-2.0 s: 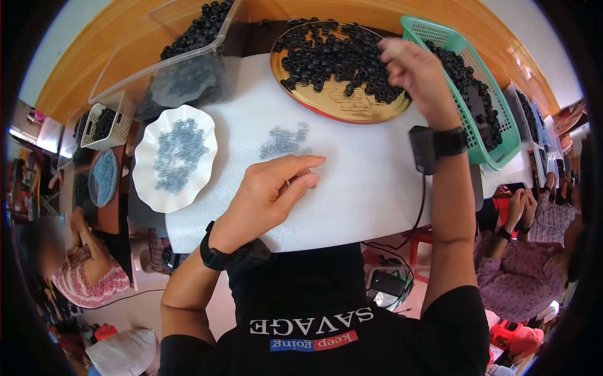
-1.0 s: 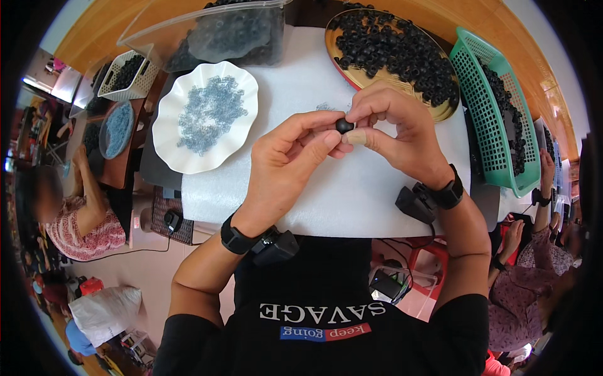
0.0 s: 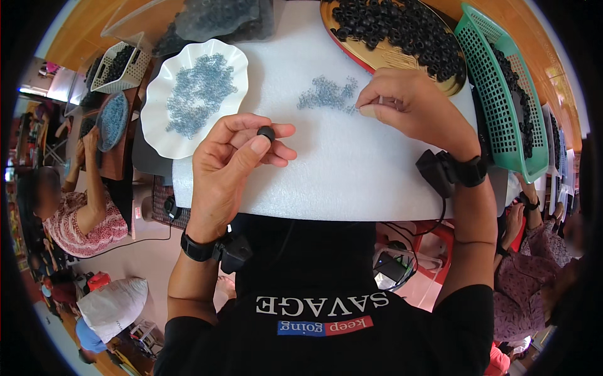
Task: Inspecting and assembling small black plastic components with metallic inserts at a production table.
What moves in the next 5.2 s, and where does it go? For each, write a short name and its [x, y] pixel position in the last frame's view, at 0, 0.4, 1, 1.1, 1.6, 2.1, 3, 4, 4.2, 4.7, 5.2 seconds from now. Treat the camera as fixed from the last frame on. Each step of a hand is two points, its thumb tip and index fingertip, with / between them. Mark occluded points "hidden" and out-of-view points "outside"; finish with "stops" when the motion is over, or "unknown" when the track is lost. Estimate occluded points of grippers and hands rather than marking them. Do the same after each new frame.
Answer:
black plastic cap: [266, 133] [274, 124] [284, 119] [285, 118] [302, 112] [307, 109] [317, 111] [346, 104] [351, 107] [352, 101] [349, 101]
tiny metal spring: hidden hidden hidden hidden hidden [351, 115] [342, 108] hidden hidden [354, 101] [350, 101]
left hand: [261, 138]/[268, 122] [267, 125]/[274, 113] [276, 121]/[285, 110] [278, 122]/[286, 109] [298, 117]/[310, 97] [301, 113]/[309, 99] [315, 117]/[320, 104] [335, 110]/[351, 98] [340, 114]/[356, 104] [334, 102]/[352, 91] [335, 109]/[350, 90]
right hand: [372, 108]/[369, 103] [387, 109]/[385, 106] [366, 110]/[361, 104] [368, 110]/[363, 103] [373, 108]/[371, 99] [371, 109]/[360, 103] [364, 117]/[352, 107] [361, 111]/[364, 104] [361, 114]/[370, 105] [360, 115]/[357, 90] [365, 111]/[348, 87]

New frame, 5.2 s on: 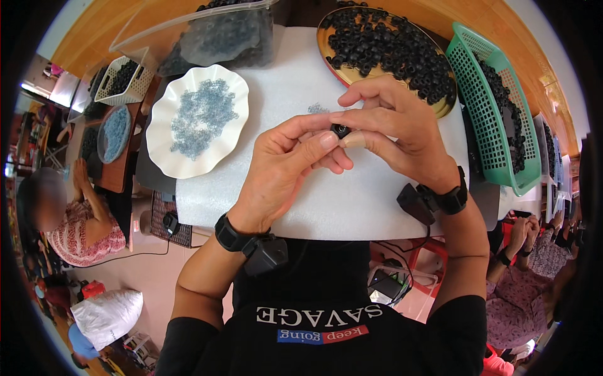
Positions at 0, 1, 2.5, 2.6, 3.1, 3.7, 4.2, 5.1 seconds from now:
black plastic cap: [340, 130] [344, 166] [335, 150] [335, 150] [331, 142] [313, 129] [314, 132] [317, 128]
small black plastic plunger: hidden hidden hidden hidden [378, 61] [343, 113] [339, 111] [341, 117]
tiny metal spring: [342, 129] [346, 165] [338, 148] [338, 148] [333, 139] [314, 126] [316, 130] [319, 125]
left hand: [328, 136]/[342, 118] [340, 182]/[336, 161] [331, 160]/[330, 145] [331, 159]/[330, 146] [325, 151]/[328, 137] [309, 140]/[311, 118] [309, 143]/[313, 119] [312, 137]/[315, 119]
right hand: [355, 137]/[340, 117] [404, 69]/[401, 65] [385, 65]/[377, 62] [383, 66]/[376, 64] [388, 67]/[382, 61] [356, 122]/[339, 106] [352, 120]/[333, 105] [352, 123]/[339, 109]

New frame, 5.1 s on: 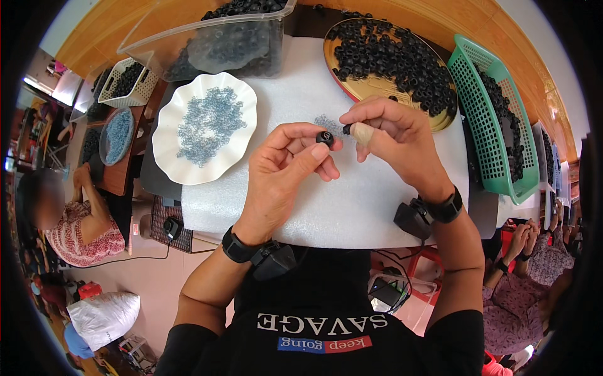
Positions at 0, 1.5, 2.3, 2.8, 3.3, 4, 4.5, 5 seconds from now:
black plastic cap: [324, 139] [335, 145] [330, 146] [329, 147] [332, 150] [341, 161] [352, 164] [346, 151]
small black plastic plunger: [348, 129] [343, 144] [339, 144] [338, 147] [339, 150] [353, 162] [364, 167] hidden
left hand: [319, 148]/[322, 131] [336, 159]/[338, 137] [333, 160]/[334, 138] [331, 161]/[332, 139] [333, 164]/[336, 144] [335, 170]/[351, 146] [351, 173]/[368, 147] [346, 162]/[365, 129]
right hand: [358, 135]/[346, 121] [352, 148]/[346, 137] [348, 147]/[344, 138] [349, 150]/[343, 141] [350, 153]/[343, 144] [359, 162]/[329, 163] [379, 171]/[339, 169] [357, 148]/[335, 159]

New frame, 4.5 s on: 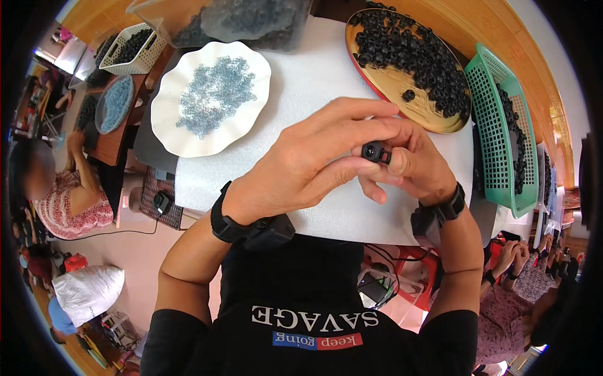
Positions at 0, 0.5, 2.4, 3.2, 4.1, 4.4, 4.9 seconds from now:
black plastic cap: [372, 151] [367, 137] hidden hidden hidden hidden hidden
black plastic cap: [408, 96] [408, 96] [360, 141] [307, 141] [327, 139] [348, 139] [356, 159]
tiny metal spring: hidden hidden hidden hidden [375, 121] [361, 139] [363, 139]
left hand: [369, 161]/[391, 136] [364, 149]/[388, 117] [353, 140]/[361, 126] [303, 142]/[316, 132] [324, 144]/[333, 130] [347, 149]/[352, 129] [356, 166]/[363, 150]
right hand: [403, 162]/[356, 155] [381, 135]/[352, 144] [368, 149]/[359, 133] [392, 126]/[387, 120] [389, 131]/[392, 125] [376, 145]/[372, 134] [369, 166]/[376, 153]

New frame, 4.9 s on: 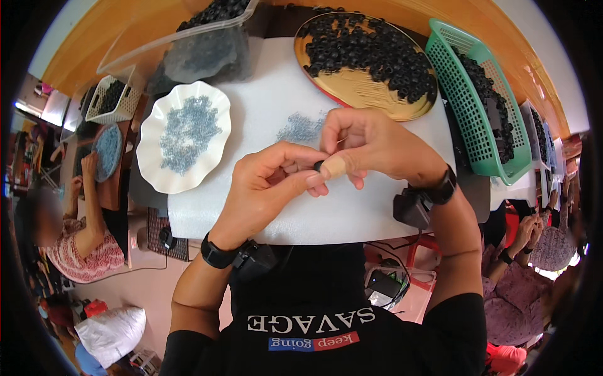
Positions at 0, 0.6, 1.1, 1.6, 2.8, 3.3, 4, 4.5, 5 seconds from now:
black plastic cap: [319, 166] [315, 147] [311, 145] stops
small black plastic plunger: hidden hidden hidden hidden hidden hidden hidden [394, 68] [377, 73]
left hand: [317, 173]/[322, 157] [312, 152]/[317, 137] [309, 152]/[314, 137] [306, 150]/[312, 136] [304, 153]/[308, 140] [304, 150]/[308, 138] stops
right hand: [326, 171]/[333, 157] [399, 67]/[394, 62] [387, 85]/[380, 79] [405, 79]/[403, 76] [415, 84]/[416, 76] [417, 91]/[414, 86] [409, 80]/[407, 73] [398, 77]/[393, 63] [380, 77]/[379, 69]

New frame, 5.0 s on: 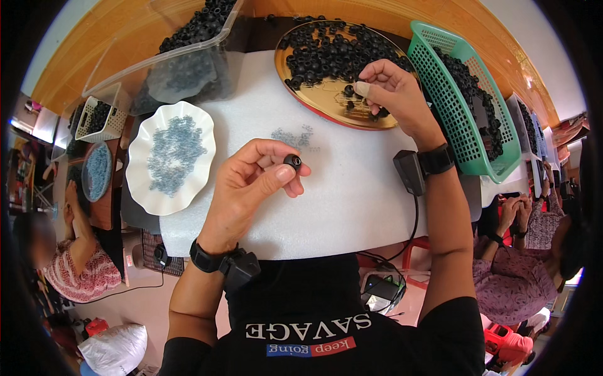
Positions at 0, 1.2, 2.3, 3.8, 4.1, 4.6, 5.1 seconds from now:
black plastic cap: [292, 163] [293, 151] [297, 155] [309, 150] [314, 154] [306, 146] hidden
small black plastic plunger: [358, 84] [301, 144] [305, 152] [322, 146] [323, 152] hidden hidden
left hand: [289, 169]/[294, 153] [294, 158]/[297, 144] [296, 162]/[298, 147] [311, 163]/[321, 133] [312, 161]/[319, 132] [306, 158]/[318, 122] [310, 172]/[322, 134]
right hand: [361, 87]/[360, 79] [316, 146]/[298, 136] [316, 154]/[304, 144] [328, 132]/[305, 155] [328, 140]/[306, 161] [317, 137]/[301, 147] [515, 71]/[496, 46]

